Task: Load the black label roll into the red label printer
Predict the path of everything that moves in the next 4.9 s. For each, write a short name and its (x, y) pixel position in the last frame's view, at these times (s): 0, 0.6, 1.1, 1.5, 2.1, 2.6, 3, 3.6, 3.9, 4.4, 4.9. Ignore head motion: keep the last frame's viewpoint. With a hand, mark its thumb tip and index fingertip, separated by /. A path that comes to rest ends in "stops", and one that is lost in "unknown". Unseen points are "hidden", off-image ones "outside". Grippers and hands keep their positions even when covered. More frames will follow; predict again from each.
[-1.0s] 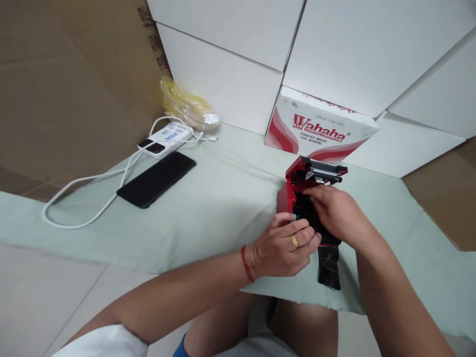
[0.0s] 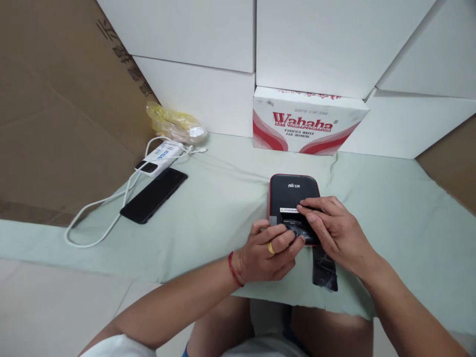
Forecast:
black label roll: (290, 203) (290, 203) (290, 203) (288, 200) (379, 246) (364, 308) stops
black label roll: (324, 266) (324, 266) (324, 266) (324, 266) (324, 266) (327, 243) (356, 243) (292, 200) (289, 198) (289, 203) hidden
left hand: (290, 253)/(304, 244) (275, 219)/(258, 174) (276, 218)/(263, 177) (274, 218)/(265, 177) (274, 219)/(270, 178) (274, 219)/(270, 178) (273, 219)/(269, 178) (274, 216)/(268, 179) (286, 242)/(299, 222) (295, 252)/(310, 237) (295, 254)/(318, 244)
right hand: (308, 216)/(293, 211) (305, 262)/(291, 245) (308, 217)/(296, 215) (299, 198)/(294, 198) (382, 239)/(370, 232) (329, 228)/(321, 223) (360, 243)/(347, 231) (300, 199)/(293, 190) (297, 197)/(288, 190) (322, 169)/(316, 152) (332, 203)/(302, 193)

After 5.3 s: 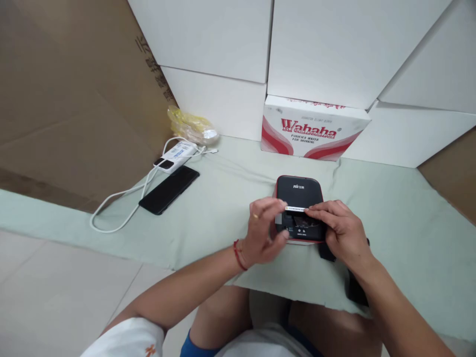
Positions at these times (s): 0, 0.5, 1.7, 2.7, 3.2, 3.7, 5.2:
red label printer with black lid: (299, 208) (298, 209) (294, 203) (299, 205) (297, 203) (290, 195) (297, 207)
black label roll: (355, 286) (355, 286) (355, 286) (354, 244) (309, 214) (293, 198) hidden
black label roll: hidden hidden (303, 201) (312, 260) stops
left hand: (287, 233)/(287, 204) (282, 216)/(275, 173) (283, 213)/(280, 174) (282, 212)/(280, 173) (282, 212)/(280, 176) (296, 244)/(309, 230) (280, 213)/(274, 177)
right hand: (331, 223)/(303, 214) (330, 254)/(300, 239) (313, 207)/(308, 198) (361, 241)/(353, 230) (323, 216)/(312, 205) (303, 198)/(296, 189) (324, 241)/(294, 230)

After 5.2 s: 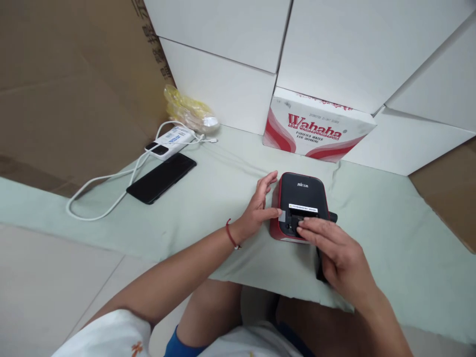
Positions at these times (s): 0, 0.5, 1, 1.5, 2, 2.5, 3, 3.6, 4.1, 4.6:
red label printer with black lid: (300, 206) (300, 206) (299, 201) (291, 202) (297, 203) (299, 204) (299, 203) (293, 203) (297, 199) (300, 200)
black label roll: hidden hidden (297, 201) (295, 197) (356, 243) (342, 253) stops
black label roll: (321, 270) (321, 270) (321, 270) (321, 270) (321, 270) (324, 251) (331, 232) (294, 199) stops
left hand: (282, 211)/(277, 173) (286, 214)/(282, 171) (288, 218)/(281, 170) (287, 216)/(283, 171) (285, 214)/(285, 174) (285, 213)/(284, 173) (285, 214)/(283, 171) (285, 213)/(284, 172) (297, 243)/(308, 226) (301, 245)/(314, 234)
right hand: (325, 241)/(297, 230) (321, 260)/(289, 233) (319, 261)/(292, 242) (302, 200)/(298, 196) (374, 246)/(365, 232) (332, 232)/(325, 222) (350, 234)/(336, 222) (303, 197)/(298, 185) (302, 196)/(293, 191) (312, 181)/(306, 167)

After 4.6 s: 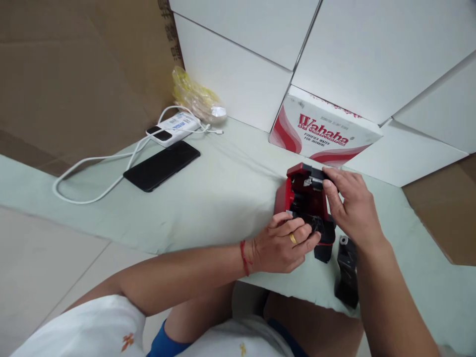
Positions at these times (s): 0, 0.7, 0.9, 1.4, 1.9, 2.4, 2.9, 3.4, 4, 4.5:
black label roll: (347, 254) (347, 254) (347, 254) (347, 254) (347, 254) (347, 254) (354, 251) (409, 286) (301, 198) (300, 204)
black label roll: (302, 204) (302, 204) (302, 204) (302, 204) (300, 199) (351, 244) (332, 260) stops
left hand: (304, 246)/(318, 236) (290, 213)/(286, 171) (291, 216)/(287, 168) (289, 216)/(290, 171) (287, 213)/(289, 172) (287, 212)/(289, 173) (286, 211)/(290, 174) (287, 212)/(288, 172) (305, 252)/(320, 239) (305, 246)/(316, 239)
right hand: (323, 183)/(317, 169) (312, 236)/(301, 221) (307, 257)/(300, 235) (318, 246)/(308, 228) (304, 204)/(300, 196) (354, 246)/(346, 236) (357, 250)/(350, 239) (397, 275)/(389, 256) (312, 201)/(304, 187) (332, 183)/(325, 175)

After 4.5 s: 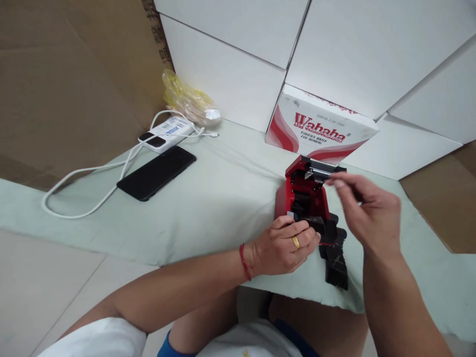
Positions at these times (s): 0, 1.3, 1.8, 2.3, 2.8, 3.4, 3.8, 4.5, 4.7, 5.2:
red label printer with black lid: (306, 198) (311, 212) (309, 207) (302, 204) (308, 204) (309, 206) (309, 206) (304, 198) (302, 198) (311, 203)
black label roll: (300, 203) (300, 203) (300, 203) (299, 200) (379, 244) (363, 293) stops
black label roll: (335, 256) (335, 256) (335, 256) (335, 256) (335, 256) (339, 244) (378, 271) (303, 198) (301, 200) (305, 203)
left hand: (309, 248)/(320, 240) (292, 218)/(286, 172) (292, 220)/(286, 172) (290, 218)/(287, 173) (289, 216)/(289, 176) (289, 217)/(289, 175) (288, 216)/(289, 176) (298, 240)/(315, 219) (301, 246)/(316, 232) (312, 255)/(327, 237)
right hand: (333, 182)/(325, 174) (328, 268)/(309, 240) (319, 268)/(298, 245) (305, 201)/(302, 197) (382, 245)/(369, 234) (338, 234)/(330, 224) (375, 270)/(355, 252) (308, 202)/(300, 193) (305, 200)/(297, 191) (326, 175)/(318, 160)

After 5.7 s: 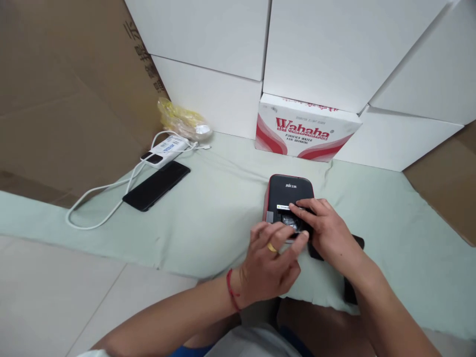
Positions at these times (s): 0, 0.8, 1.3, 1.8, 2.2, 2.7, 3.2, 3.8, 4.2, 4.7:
red label printer with black lid: (289, 205) (289, 207) (287, 200) (288, 202) (289, 202) (290, 203) (286, 200) (281, 196) (285, 197) (287, 204)
black label roll: (358, 244) (358, 244) (358, 244) (358, 244) (345, 245) (356, 255) (289, 197) (285, 194) (282, 200) hidden
black label roll: hidden hidden (281, 203) (330, 210) (303, 254) stops
left hand: (292, 254)/(305, 234) (271, 219)/(263, 169) (272, 218)/(269, 176) (272, 217)/(272, 179) (271, 216)/(272, 178) (271, 216)/(272, 178) (271, 216)/(270, 177) (278, 243)/(293, 230) (287, 244)/(302, 228) (286, 244)/(298, 236)
right hand: (311, 222)/(285, 206) (309, 262)/(287, 241) (300, 201)/(289, 196) (338, 219)/(331, 212) (342, 233)/(335, 223) (359, 256)/(348, 249) (295, 198)/(288, 187) (287, 198)/(278, 188) (311, 164)/(305, 151) (303, 215)/(288, 209)

